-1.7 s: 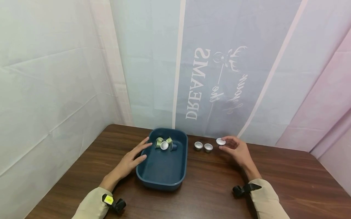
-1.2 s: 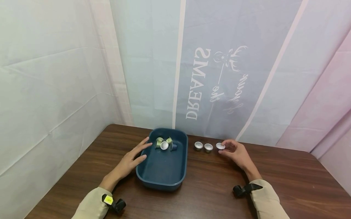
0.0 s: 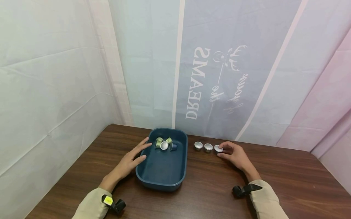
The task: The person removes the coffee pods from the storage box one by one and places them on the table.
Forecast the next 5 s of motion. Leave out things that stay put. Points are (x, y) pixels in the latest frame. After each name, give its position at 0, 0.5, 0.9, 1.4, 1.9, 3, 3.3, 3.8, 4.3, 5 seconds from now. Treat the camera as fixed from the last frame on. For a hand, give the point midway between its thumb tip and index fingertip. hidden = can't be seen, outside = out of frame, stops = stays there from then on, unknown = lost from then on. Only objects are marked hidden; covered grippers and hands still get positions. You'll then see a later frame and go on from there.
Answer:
dark blue coffee pod with silver lid: (173, 147) (173, 147) (173, 147) (173, 147) (173, 147) (173, 147) (173, 147) (173, 147) (172, 151) (170, 154)
right hand: (223, 153) (222, 152) (224, 148) (221, 143) (203, 141) (177, 145) (175, 146) (173, 147) (173, 152) (171, 157)

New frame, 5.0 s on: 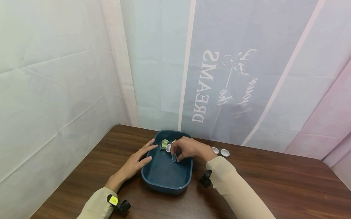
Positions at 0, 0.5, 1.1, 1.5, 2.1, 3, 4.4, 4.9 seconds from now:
dark blue coffee pod with silver lid: (175, 157) (175, 157) (177, 152) (181, 146) (199, 142) (224, 142) (239, 153) (236, 156)
right hand: (177, 160) (177, 160) (179, 154) (184, 149) (203, 146) (228, 147) (242, 157) (239, 160)

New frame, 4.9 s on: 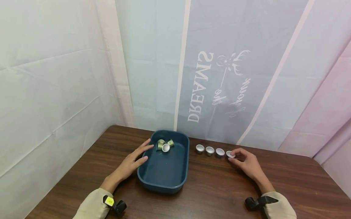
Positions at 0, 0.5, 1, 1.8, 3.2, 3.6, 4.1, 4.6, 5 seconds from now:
right hand: (234, 159) (234, 159) (233, 159) (234, 150) (193, 147) (181, 148) (173, 149) (169, 150) (168, 150)

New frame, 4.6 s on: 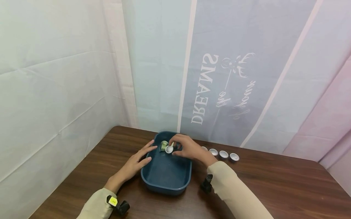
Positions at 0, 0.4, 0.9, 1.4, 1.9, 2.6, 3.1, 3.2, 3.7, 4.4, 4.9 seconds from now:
dark coffee pod with silver lid: (169, 149) (169, 149) (171, 151) (169, 154) (166, 157) (167, 158) (166, 158) (166, 157) (168, 152) (186, 144) (195, 147)
right hand: (172, 151) (172, 151) (170, 152) (170, 154) (168, 157) (167, 161) (167, 160) (167, 159) (170, 154) (188, 147) (199, 150)

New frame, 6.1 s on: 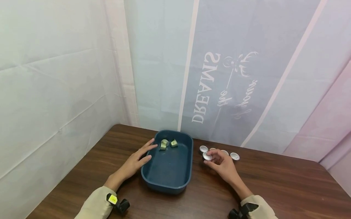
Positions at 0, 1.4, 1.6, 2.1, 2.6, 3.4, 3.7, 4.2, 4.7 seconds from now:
right hand: (209, 160) (206, 165) (207, 165) (207, 164) (206, 164) (209, 158) (206, 152) (185, 145) (169, 144)

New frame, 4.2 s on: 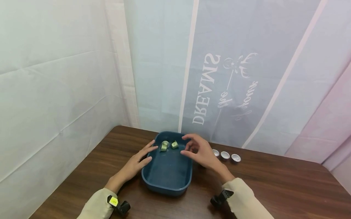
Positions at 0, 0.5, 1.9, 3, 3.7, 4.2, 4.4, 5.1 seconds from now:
green coffee pod with silver lid: (164, 148) (164, 148) (163, 152) (163, 154) (167, 144) (179, 139) (185, 140) (203, 145)
right hand: (185, 147) (169, 145) (163, 155) (164, 157) (169, 146) (182, 141) (188, 142) (207, 149)

